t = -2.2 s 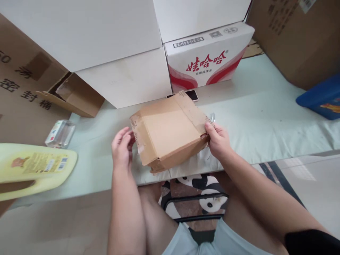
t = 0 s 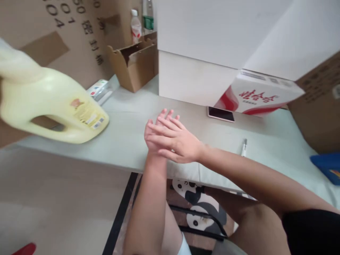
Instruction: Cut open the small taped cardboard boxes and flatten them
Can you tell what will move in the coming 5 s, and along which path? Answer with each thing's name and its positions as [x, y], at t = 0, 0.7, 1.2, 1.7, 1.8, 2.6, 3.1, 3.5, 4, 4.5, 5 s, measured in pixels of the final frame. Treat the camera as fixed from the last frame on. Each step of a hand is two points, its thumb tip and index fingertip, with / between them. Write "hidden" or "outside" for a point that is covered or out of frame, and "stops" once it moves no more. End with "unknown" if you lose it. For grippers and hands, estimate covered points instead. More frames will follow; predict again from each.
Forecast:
small brown cardboard box: [136, 64] [130, 67] [185, 135] [214, 138] [218, 138] [196, 112] [226, 131] [214, 137] [216, 133] stops
white utility knife: [244, 148] [244, 148] [244, 148] [244, 148] [244, 148] [244, 148] [244, 148] [244, 148] [246, 149] [295, 164] [274, 166]
left hand: [151, 117]/[162, 112] [126, 123]/[124, 120] [134, 119]/[138, 111] [178, 117]/[181, 124] [191, 118]/[188, 117] [188, 114]/[189, 115] [210, 139]/[200, 133] [206, 129]/[205, 124] stops
right hand: [164, 148]/[153, 135] [130, 84]/[127, 77] [220, 136]/[216, 122] [238, 148]/[257, 132] [241, 151]/[245, 135] [246, 160]/[233, 136] [251, 146]/[246, 141] [249, 143]/[236, 139] [248, 145]/[242, 136] [285, 157]/[257, 147] [257, 154]/[249, 153]

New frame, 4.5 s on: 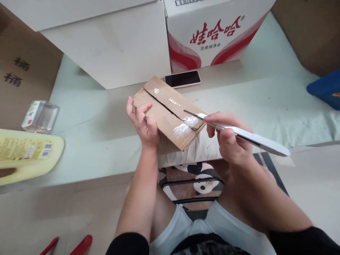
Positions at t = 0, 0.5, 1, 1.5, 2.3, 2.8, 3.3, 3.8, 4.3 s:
small brown cardboard box: [169, 113] [169, 113] [169, 114] [159, 113] [171, 108] [177, 110] [161, 113] [183, 107] outside
white utility knife: [242, 135] [226, 140] [268, 146] [205, 121] hidden hidden hidden hidden [200, 122]
left hand: [149, 115]/[150, 107] [149, 115]/[150, 107] [146, 113]/[149, 106] [135, 114]/[136, 112] [131, 118]/[144, 112] [135, 113]/[139, 116] [122, 111]/[133, 114] [119, 110]/[128, 111] [119, 111]/[126, 113]
right hand: [221, 132]/[201, 123] [202, 132]/[196, 133] [226, 130]/[214, 131] [208, 124]/[199, 111] [192, 136]/[196, 106] [212, 112]/[210, 122] [217, 109]/[214, 108] [229, 119]/[228, 124] [332, 62]/[339, 76]

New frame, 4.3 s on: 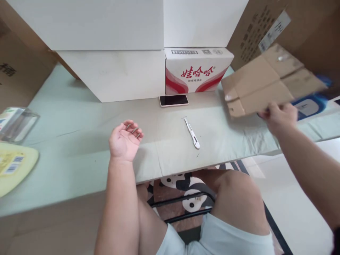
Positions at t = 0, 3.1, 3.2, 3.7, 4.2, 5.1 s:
small brown cardboard box: [68, 68] [68, 68] [68, 68] [65, 61] [44, 78] [147, 129]
left hand: [123, 122]/[129, 124] [49, 151]/[56, 139] [45, 153]/[53, 143] [70, 146]/[74, 141] [56, 155]/[62, 153] [92, 139]/[107, 121]
right hand: [264, 99]/[269, 106] [64, 116]/[63, 107] [52, 89]/[51, 81] [40, 54]/[52, 54] [44, 74]/[51, 71] [177, 134]/[170, 126]

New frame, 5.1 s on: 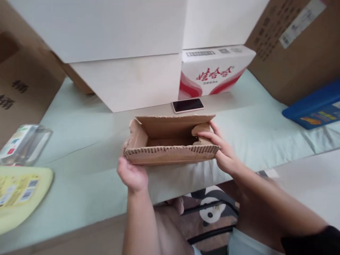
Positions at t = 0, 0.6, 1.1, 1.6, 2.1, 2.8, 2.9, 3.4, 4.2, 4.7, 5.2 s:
small brown cardboard box: [170, 140] [244, 138] [238, 152] [236, 157] [234, 159] [207, 145] [222, 142] [238, 154] [237, 153] stops
white utility knife: [257, 141] [257, 141] [257, 141] [257, 141] [257, 141] [257, 141] [257, 141] [257, 141] [229, 135] [296, 135] [309, 154]
left hand: [118, 158]/[129, 135] [185, 169]/[189, 142] [197, 181]/[183, 165] [201, 169]/[183, 148] [195, 175]/[193, 171] [178, 188]/[181, 171] [198, 180]/[196, 171] [222, 180]/[215, 168] [240, 180]/[231, 158] stops
right hand: [210, 146]/[198, 136] [275, 157]/[243, 150] [256, 148]/[246, 135] [258, 145]/[239, 127] [263, 147]/[234, 132] [243, 181]/[222, 149] [255, 177]/[237, 147] [255, 163]/[244, 150] [231, 143]/[225, 140] [302, 138]/[288, 134] [299, 147]/[276, 156]

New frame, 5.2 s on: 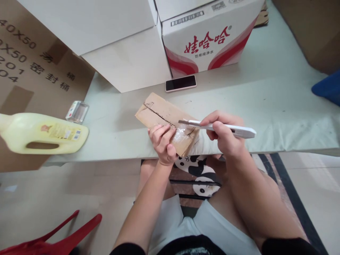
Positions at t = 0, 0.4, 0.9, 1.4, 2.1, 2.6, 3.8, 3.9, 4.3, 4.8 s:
small brown cardboard box: [167, 124] [167, 124] [167, 123] [167, 124] [166, 124] [152, 120] [168, 115] [170, 118] [174, 121] [159, 146]
white utility knife: [220, 128] [218, 133] [219, 131] [223, 131] [209, 116] [211, 114] [211, 111] stops
left hand: [169, 146]/[176, 131] [169, 146]/[176, 130] [168, 146]/[176, 131] [169, 145]/[176, 131] [184, 151]/[162, 130] [134, 147]/[128, 145] [143, 144]/[136, 131] [141, 144]/[135, 133] [143, 146]/[136, 139] [126, 145]/[134, 139]
right hand: [210, 121]/[200, 129] [205, 125]/[197, 137] [205, 122]/[197, 134] [208, 124]/[204, 137] [201, 127]/[206, 108] [201, 126]/[204, 116] [194, 129]/[194, 122] [198, 124]/[196, 124] [207, 120]/[205, 128] [196, 128]/[194, 129]

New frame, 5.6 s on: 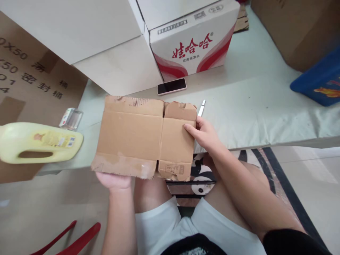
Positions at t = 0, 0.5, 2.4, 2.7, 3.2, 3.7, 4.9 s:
small brown cardboard box: [146, 138] [145, 138] [284, 71] outside hidden hidden hidden
open brown cardboard box: hidden hidden [46, 83] [46, 83] [46, 83] [46, 83] [122, 121]
left hand: [91, 159]/[109, 143] [78, 166]/[104, 142] [119, 113]/[125, 113] [126, 113]/[127, 113] [111, 118]/[112, 118] [84, 131]/[84, 132] [87, 118]/[97, 114]
right hand: [184, 126]/[183, 122] [184, 123]/[183, 120] [256, 116]/[258, 127] [250, 61]/[254, 66] [185, 99]/[184, 98] [86, 121]/[78, 122] [155, 127]/[155, 127]

